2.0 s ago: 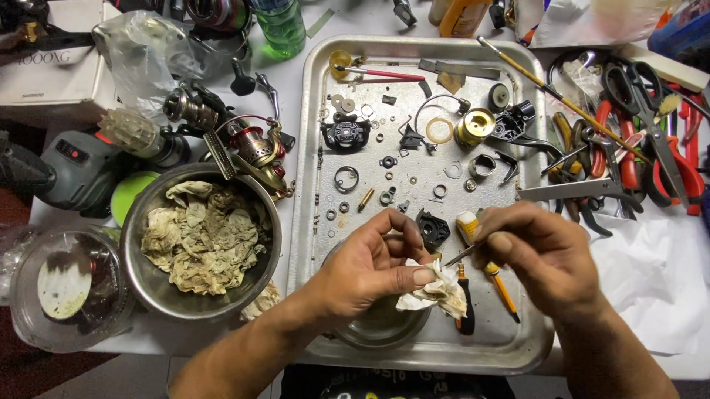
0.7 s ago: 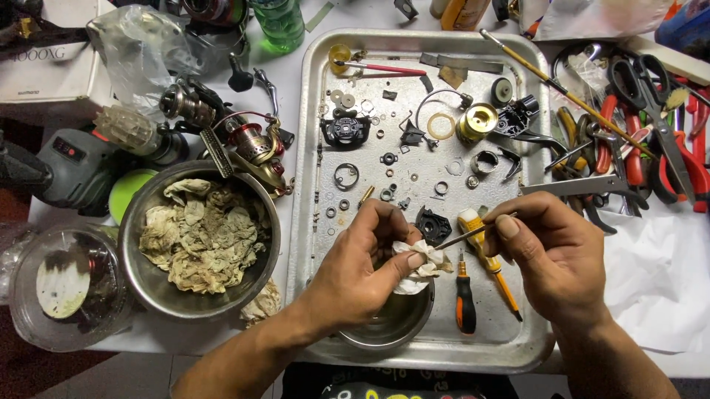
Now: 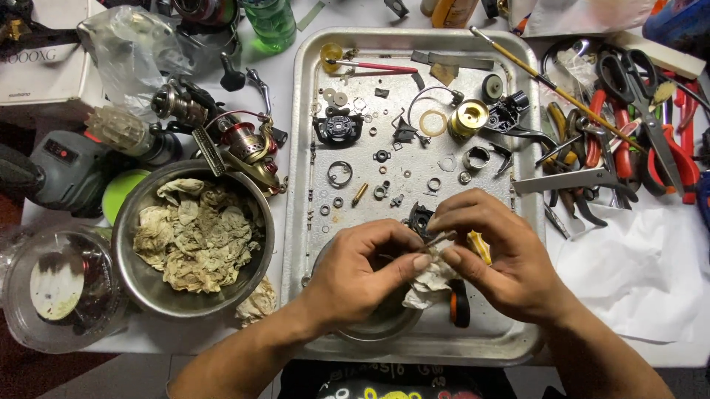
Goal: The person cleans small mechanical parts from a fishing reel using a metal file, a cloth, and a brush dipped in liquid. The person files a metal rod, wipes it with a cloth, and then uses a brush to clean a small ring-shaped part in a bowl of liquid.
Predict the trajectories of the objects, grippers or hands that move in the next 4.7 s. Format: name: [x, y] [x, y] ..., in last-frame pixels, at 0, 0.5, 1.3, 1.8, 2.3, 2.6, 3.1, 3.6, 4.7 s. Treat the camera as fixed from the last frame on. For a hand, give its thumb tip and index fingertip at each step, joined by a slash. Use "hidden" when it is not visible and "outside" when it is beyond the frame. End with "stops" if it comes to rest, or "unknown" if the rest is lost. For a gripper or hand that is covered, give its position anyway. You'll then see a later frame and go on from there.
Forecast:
thin metal rod: [434, 241] [397, 211] [442, 268] [434, 255] [461, 224] [457, 171] [438, 176] stops
crumpled stained white cloth: [432, 279] [459, 253] [496, 331] stops
small metal ring sleeve: [434, 185] [434, 185] [434, 185] [434, 185] [434, 185] [434, 185] [434, 185] [434, 185] [413, 266]
left hand: [427, 261]/[423, 259] [395, 225]/[415, 224] [429, 286]/[432, 273] [421, 266]/[415, 256] [408, 243]/[402, 247] [378, 222]/[376, 226] [371, 218]/[370, 219] [374, 217]/[372, 216] [397, 277]/[409, 225]
right hand: [447, 251]/[434, 229] [466, 264]/[468, 249] [461, 275]/[463, 253] [456, 260]/[457, 248] [461, 235]/[464, 219] [463, 183]/[476, 177] [448, 181]/[469, 180] [436, 191]/[436, 177] [411, 276]/[412, 256]

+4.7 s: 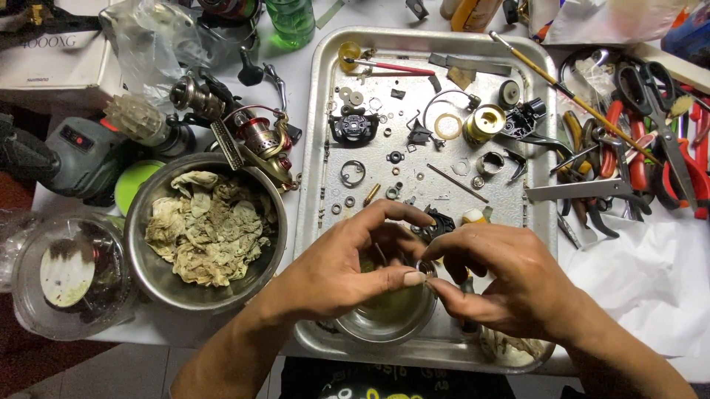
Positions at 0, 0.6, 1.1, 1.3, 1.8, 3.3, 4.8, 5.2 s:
small metal ring sleeve: [426, 269] [427, 286] [413, 277] [416, 280] [423, 269] [403, 275] stops
long yellow-handled paintbrush: [576, 99] [576, 99] [576, 99] [576, 99] [576, 99] [576, 99] [664, 169] [537, 254]
left hand: [414, 280]/[428, 228] [415, 286]/[435, 229] [401, 236]/[405, 194] [398, 223]/[398, 193] [409, 231]/[412, 211] [402, 269]/[407, 234] [392, 289]/[388, 276] [393, 288]/[388, 272]
right hand: [427, 280]/[429, 259] [425, 303]/[423, 272] [407, 290]/[412, 267] [413, 292]/[414, 273] [416, 281]/[421, 257] [589, 140]/[598, 133] [631, 230]/[649, 211] [456, 273]/[445, 268]

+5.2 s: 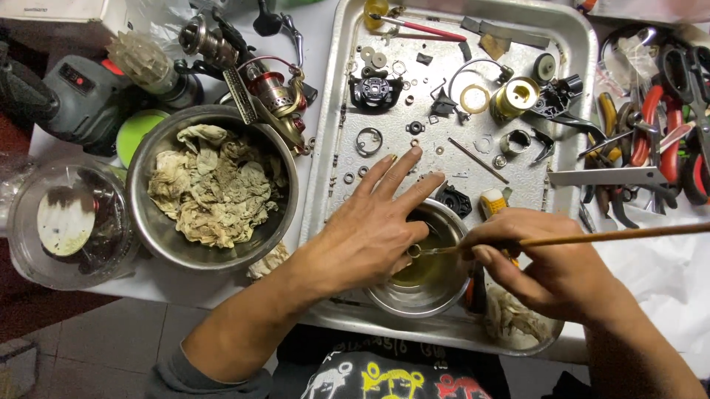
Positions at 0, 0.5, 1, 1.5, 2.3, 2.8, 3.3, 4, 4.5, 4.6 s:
small metal ring sleeve: [414, 252] [415, 250] [417, 243] [416, 239] [415, 235] [407, 236] stops
long yellow-handled paintbrush: [577, 238] [567, 284] [575, 278] [570, 270] [574, 268] [533, 297] [524, 298] [518, 300] [538, 287] [548, 277]
left hand: [407, 264]/[403, 248] [409, 257]/[406, 237] [415, 260]/[407, 234] [415, 253]/[405, 231] [414, 249]/[407, 227] [402, 253]/[395, 236] [400, 249]/[394, 236] [404, 250]/[395, 234] [399, 246]/[393, 236] [400, 244]/[393, 234]
right hand: [482, 252]/[469, 247] [466, 268]/[463, 260] [482, 269]/[470, 259] [493, 265]/[474, 257] [492, 263]/[476, 254] [468, 276]/[453, 257] [461, 274]/[446, 259] [461, 274]/[444, 256] [460, 268]/[449, 254] [461, 260]/[452, 247]

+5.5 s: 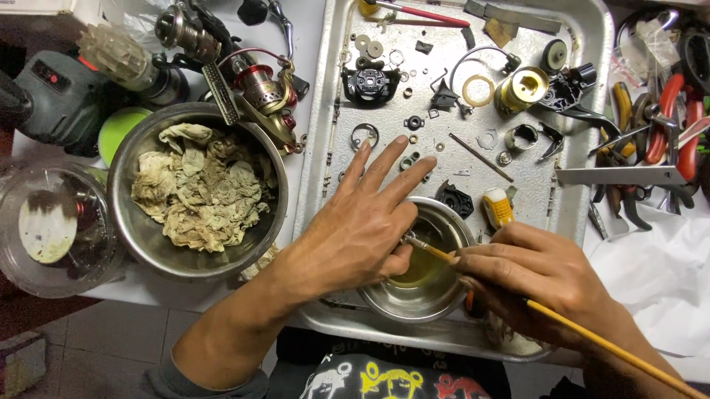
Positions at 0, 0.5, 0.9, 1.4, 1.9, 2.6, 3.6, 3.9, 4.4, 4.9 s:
long yellow-handled paintbrush: [540, 310] [557, 288] [555, 295] [552, 303] [529, 324] [564, 279] [574, 270] [577, 263] [582, 241] [583, 250]
left hand: [405, 250]/[394, 227] [406, 247]/[396, 225] [405, 248]/[398, 228] [407, 242]/[400, 224] [415, 247]/[396, 227] [412, 253]/[400, 232] [420, 234]/[409, 239] [419, 230]/[408, 240] stops
right hand: [464, 285]/[458, 260] [472, 267]/[461, 253] [472, 273]/[461, 259] [472, 276]/[463, 261] [467, 295]/[462, 271] [494, 266]/[477, 259] [502, 259]/[484, 253] [496, 258]/[477, 251] [498, 244]/[478, 246] [499, 251]/[477, 250]

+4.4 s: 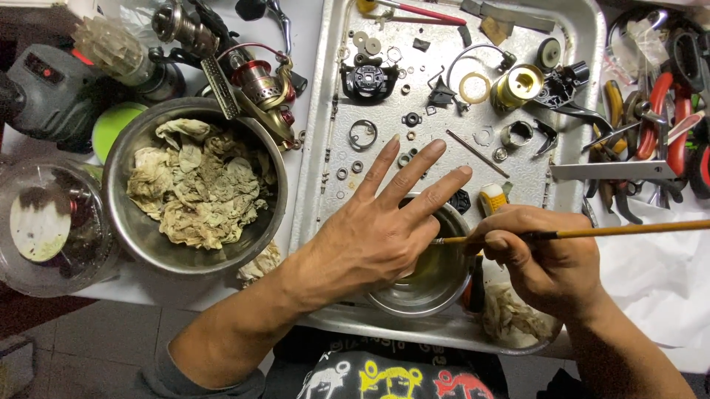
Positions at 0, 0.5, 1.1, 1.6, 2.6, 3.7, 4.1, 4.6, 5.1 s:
small metal ring sleeve: hidden hidden [423, 229] [434, 238] [453, 252] [424, 214] [425, 224] [427, 226] [442, 239]
long yellow-handled paintbrush: [578, 233] [579, 242] [588, 235] [535, 272] [530, 276] [600, 239] [584, 277] [587, 265] [593, 257]
left hand: [424, 224]/[408, 235] [422, 223]/[411, 233] [419, 227]/[406, 221] [439, 247]/[415, 226] [450, 268]/[442, 232] [427, 227]/[430, 199] [433, 237]/[427, 215] [430, 239]/[431, 216] [436, 246]/[451, 225]
right hand: [496, 237]/[476, 240] [497, 244]/[476, 244] [558, 240]/[512, 234] [465, 258]/[485, 235] [471, 266]/[486, 233] [575, 238]/[541, 226] [532, 257]/[505, 245] [536, 250]/[503, 243] [542, 249]/[510, 250]

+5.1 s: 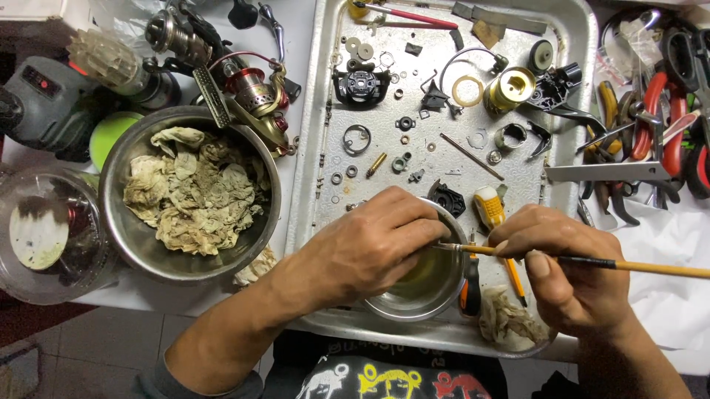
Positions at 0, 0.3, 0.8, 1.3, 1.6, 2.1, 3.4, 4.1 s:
small metal ring sleeve: [435, 243] [431, 240] [424, 231] [429, 238] [422, 231] [434, 244] hidden hidden
long yellow-handled paintbrush: [584, 260] [579, 272] [571, 297] [572, 291] [562, 304] [573, 271] [583, 250] [582, 244]
left hand: [429, 250]/[444, 229] [426, 254]/[446, 224] [429, 244]/[428, 219] [427, 248]/[438, 225] [427, 243]/[424, 221] [419, 249]/[430, 234] [424, 224]/[425, 227] [425, 227]/[423, 230]
right hand: [533, 253]/[502, 254] [522, 257]/[495, 257] [509, 277]/[491, 258] [510, 274]/[491, 259] [503, 277]/[487, 257] [514, 258]/[485, 257] [521, 245]/[509, 246] [522, 243]/[506, 238]

